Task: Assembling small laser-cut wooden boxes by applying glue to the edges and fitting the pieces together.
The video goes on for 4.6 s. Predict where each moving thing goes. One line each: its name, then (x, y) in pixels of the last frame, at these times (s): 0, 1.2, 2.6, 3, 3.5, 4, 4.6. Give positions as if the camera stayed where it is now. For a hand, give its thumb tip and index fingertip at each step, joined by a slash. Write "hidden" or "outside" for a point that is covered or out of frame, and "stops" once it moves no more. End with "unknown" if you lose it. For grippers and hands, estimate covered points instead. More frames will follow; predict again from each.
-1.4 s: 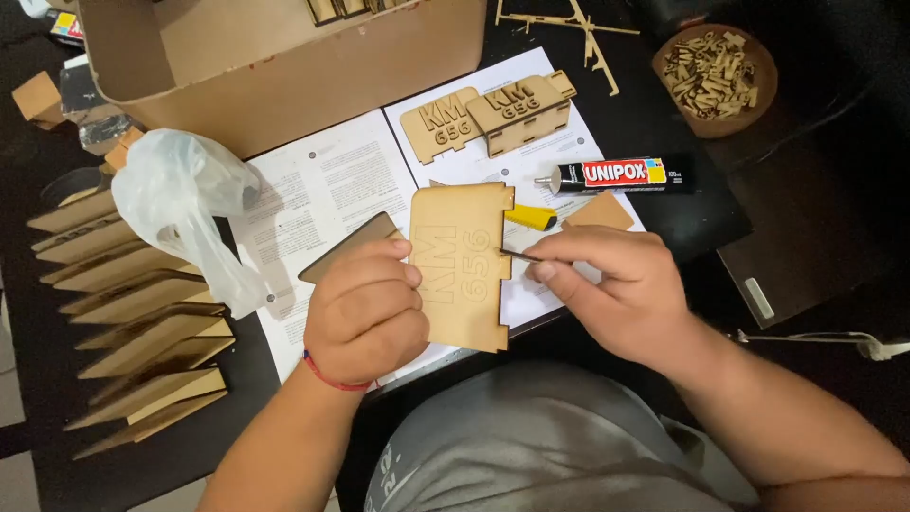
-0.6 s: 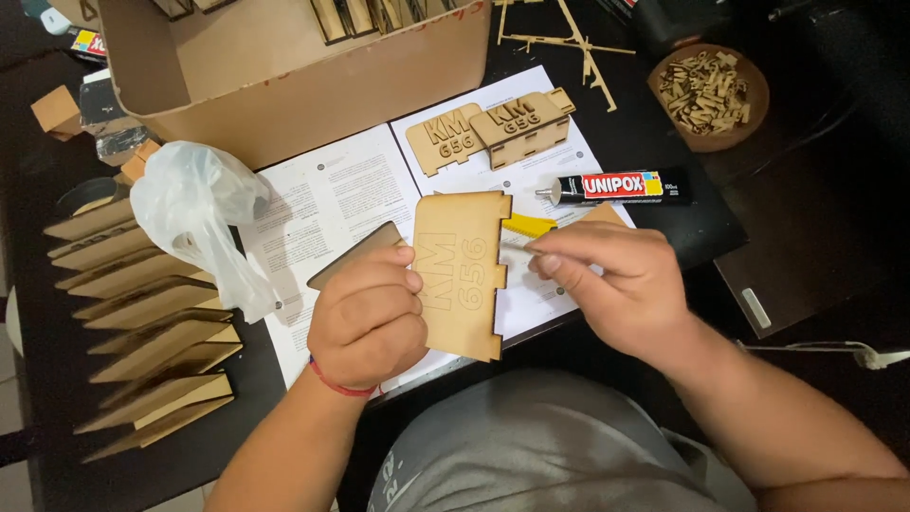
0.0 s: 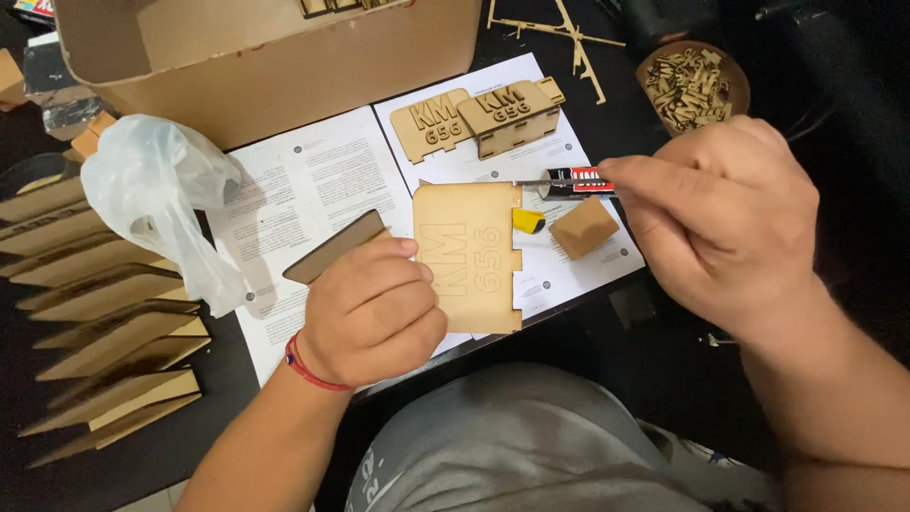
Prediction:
engraved wooden panel with tabs: (466, 257) (463, 263) (426, 247) (427, 244) (432, 245) (431, 208) (418, 181)
thin wooden glue stick: (566, 182) (544, 218) (515, 231) (517, 230) (496, 262) (505, 223) (515, 196)
left hand: (436, 303)/(435, 314) (434, 309)/(429, 324) (418, 266)/(378, 286) (417, 263)/(377, 283) (420, 279)/(381, 287) (403, 260)/(409, 212) (383, 222)/(387, 198)
right hand: (630, 169)/(613, 167) (570, 225)/(555, 213) (549, 253)/(544, 241) (551, 259)/(540, 241) (529, 288)/(511, 278) (529, 259)/(515, 235) (558, 208)/(535, 198)

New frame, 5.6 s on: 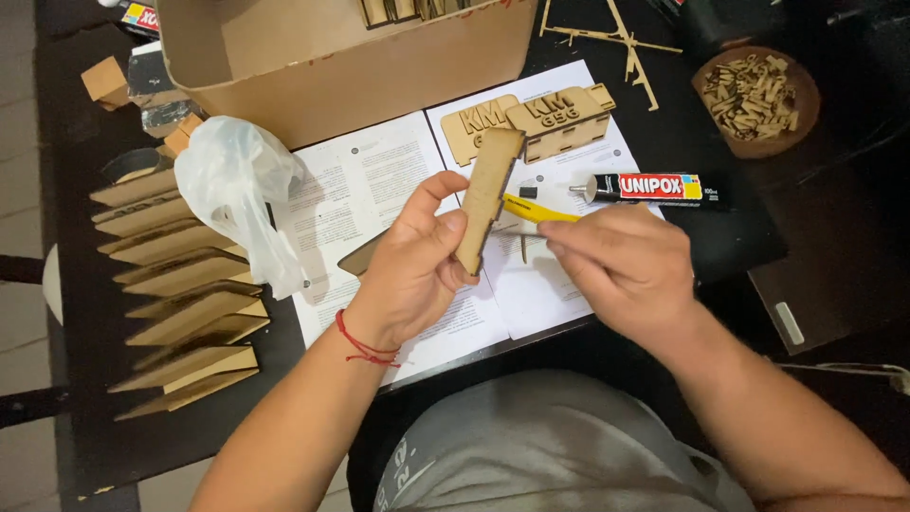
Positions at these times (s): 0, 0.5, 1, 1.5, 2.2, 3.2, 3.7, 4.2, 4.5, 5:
engraved wooden panel with tabs: (486, 199) (494, 208) (489, 213) (494, 215) (498, 216) (510, 236) (447, 237) (447, 235) (456, 236) (457, 240)
thin wooden glue stick: (526, 235) (530, 245) (525, 247) (553, 208) (541, 228) (576, 228) (625, 215) (548, 230) (452, 255) (464, 241)
left hand: (462, 215)/(465, 185) (472, 226)/(495, 195) (472, 228)/(499, 204) (469, 227)/(495, 202) (473, 227)/(496, 201) (481, 234)/(512, 210) (470, 255)/(478, 281) (440, 231)/(473, 288) (472, 256)/(481, 287) (479, 255)/(484, 290)
right hand: (559, 237)/(538, 226) (571, 252)/(550, 245) (577, 252)/(550, 245) (594, 214)/(568, 211) (579, 243)/(551, 241) (599, 227)/(574, 239) (644, 212)/(651, 208) (574, 242)/(574, 240) (498, 261)/(493, 255) (509, 241)/(500, 234)

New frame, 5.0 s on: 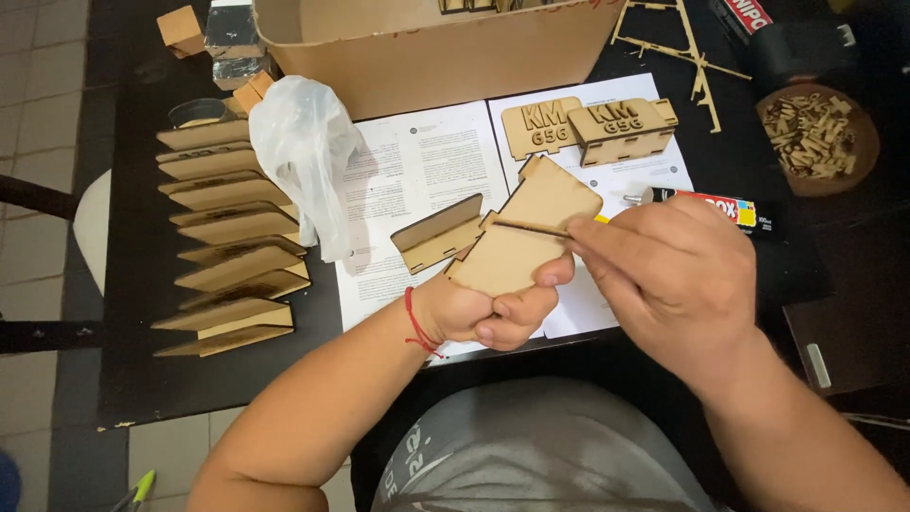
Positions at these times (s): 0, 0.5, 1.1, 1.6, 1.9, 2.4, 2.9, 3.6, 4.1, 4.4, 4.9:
engraved wooden panel with tabs: (523, 229) (512, 215) (534, 162) (534, 163) (535, 162) (535, 162) (533, 162) (535, 163) (533, 162) (535, 174) (537, 181)
thin wooden glue stick: (537, 229) (686, 203) (684, 184) (671, 190) (670, 189) (672, 185) (643, 171) (630, 180) (644, 167) (634, 215) (575, 220)
left hand: (545, 247)/(542, 282) (534, 262)/(531, 263) (509, 184)/(515, 186) (510, 182)/(514, 190) (509, 184)/(515, 187) (509, 181)/(516, 188) (510, 181)/(519, 179) (511, 183)/(521, 181) (507, 180)/(515, 191) (505, 186)/(526, 208) (513, 189)/(545, 201)
right hand: (582, 235)/(576, 227) (704, 212)/(691, 220) (700, 199)/(697, 201) (694, 207)/(692, 204) (693, 206)/(691, 202) (695, 202)/(690, 200) (685, 133)/(653, 141) (662, 150)/(626, 147) (682, 135)/(663, 136) (668, 232)/(662, 220) (621, 236)/(617, 236)

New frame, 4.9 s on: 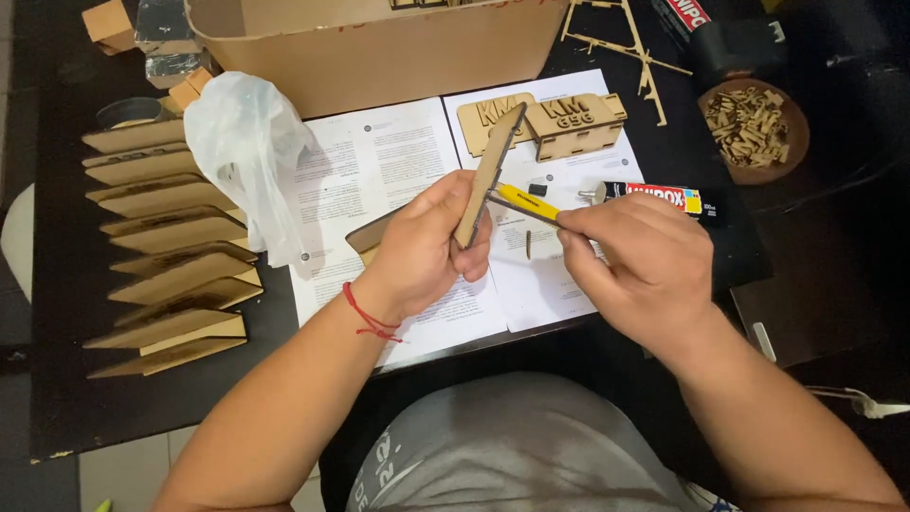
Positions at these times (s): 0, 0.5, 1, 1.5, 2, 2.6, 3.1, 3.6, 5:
thin wooden glue stick: (526, 210) (522, 222) (530, 212) (538, 208) (544, 186) (544, 196) (584, 185) (611, 178) (583, 171)
left hand: (465, 182)/(498, 193) (464, 180)/(491, 197) (464, 180)/(500, 190) (464, 183)/(497, 195) (469, 189)/(500, 201) (468, 185)/(495, 205) (463, 184)/(467, 203) (453, 175)/(480, 189) (453, 175)/(485, 184)
right hand: (570, 224)/(566, 224) (567, 230)/(564, 232) (575, 222)/(569, 222) (583, 227)/(579, 225) (586, 204)/(579, 204) (590, 216)/(582, 214) (654, 187)/(639, 185) (645, 187)/(637, 189) (610, 140)/(593, 147)

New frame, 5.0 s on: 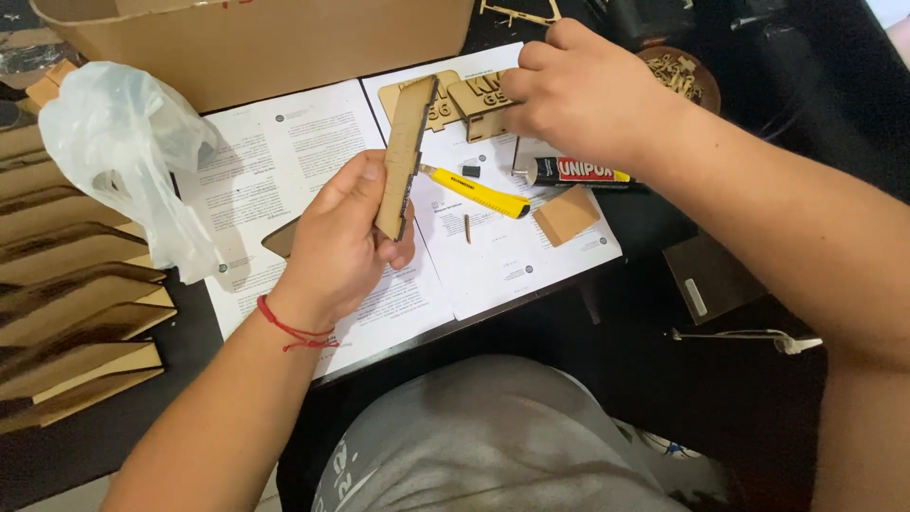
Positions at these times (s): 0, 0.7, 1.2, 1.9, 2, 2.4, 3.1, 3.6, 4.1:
engraved wooden panel with tabs: (405, 156) (407, 158) (408, 156) (405, 155) (406, 156) (406, 155) (407, 158) (411, 165) (434, 166)
thin wooden glue stick: (516, 149) (514, 150) (517, 147) (471, 126) (470, 121) (470, 122) (470, 149) (479, 170) (491, 165)
left hand: (377, 165)/(414, 172) (378, 163)/(415, 173) (378, 161)/(413, 175) (384, 168)/(411, 185) (384, 166)/(408, 189) (381, 163)/(412, 184) (380, 162)/(413, 184) (381, 168)/(412, 179) (397, 168)/(426, 169)
right hand: (539, 116)/(523, 124) (541, 118)/(516, 119) (549, 110)/(513, 116) (527, 137)/(520, 141) (526, 131)/(517, 134) (524, 139)/(512, 138) (514, 171)/(502, 162) (519, 180)/(507, 172) (534, 171)/(517, 170)

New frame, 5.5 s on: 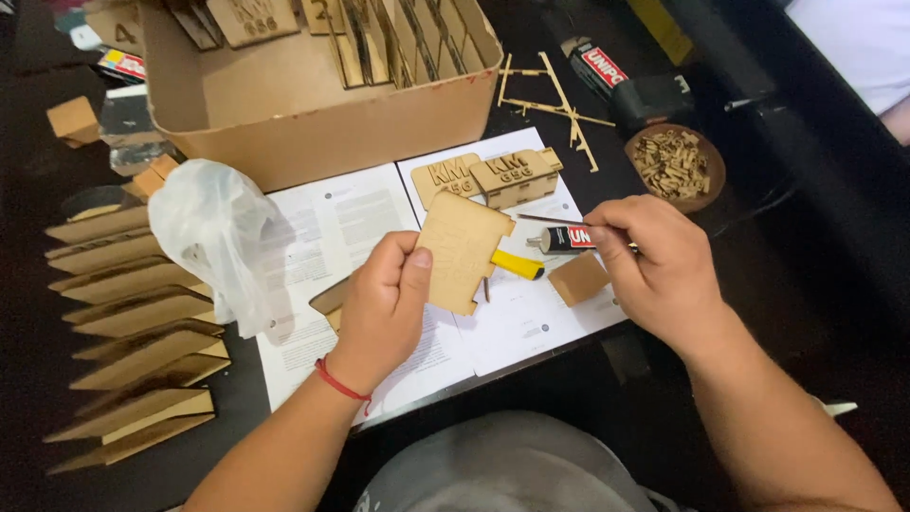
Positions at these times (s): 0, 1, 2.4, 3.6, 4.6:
engraved wooden panel with tabs: (461, 252) (443, 252) (361, 296) stops
partly assembled wooden box: (330, 302) hidden (370, 310) stops
left hand: (418, 249)/(433, 252) (387, 269)/(396, 255) (335, 315)/(333, 316) (331, 321)/(342, 305) (320, 326)/(340, 305)
right hand: (595, 221)/(587, 227) (580, 207)/(577, 207) (398, 275)/(395, 273) (398, 277)/(386, 280) (396, 283)/(380, 280)

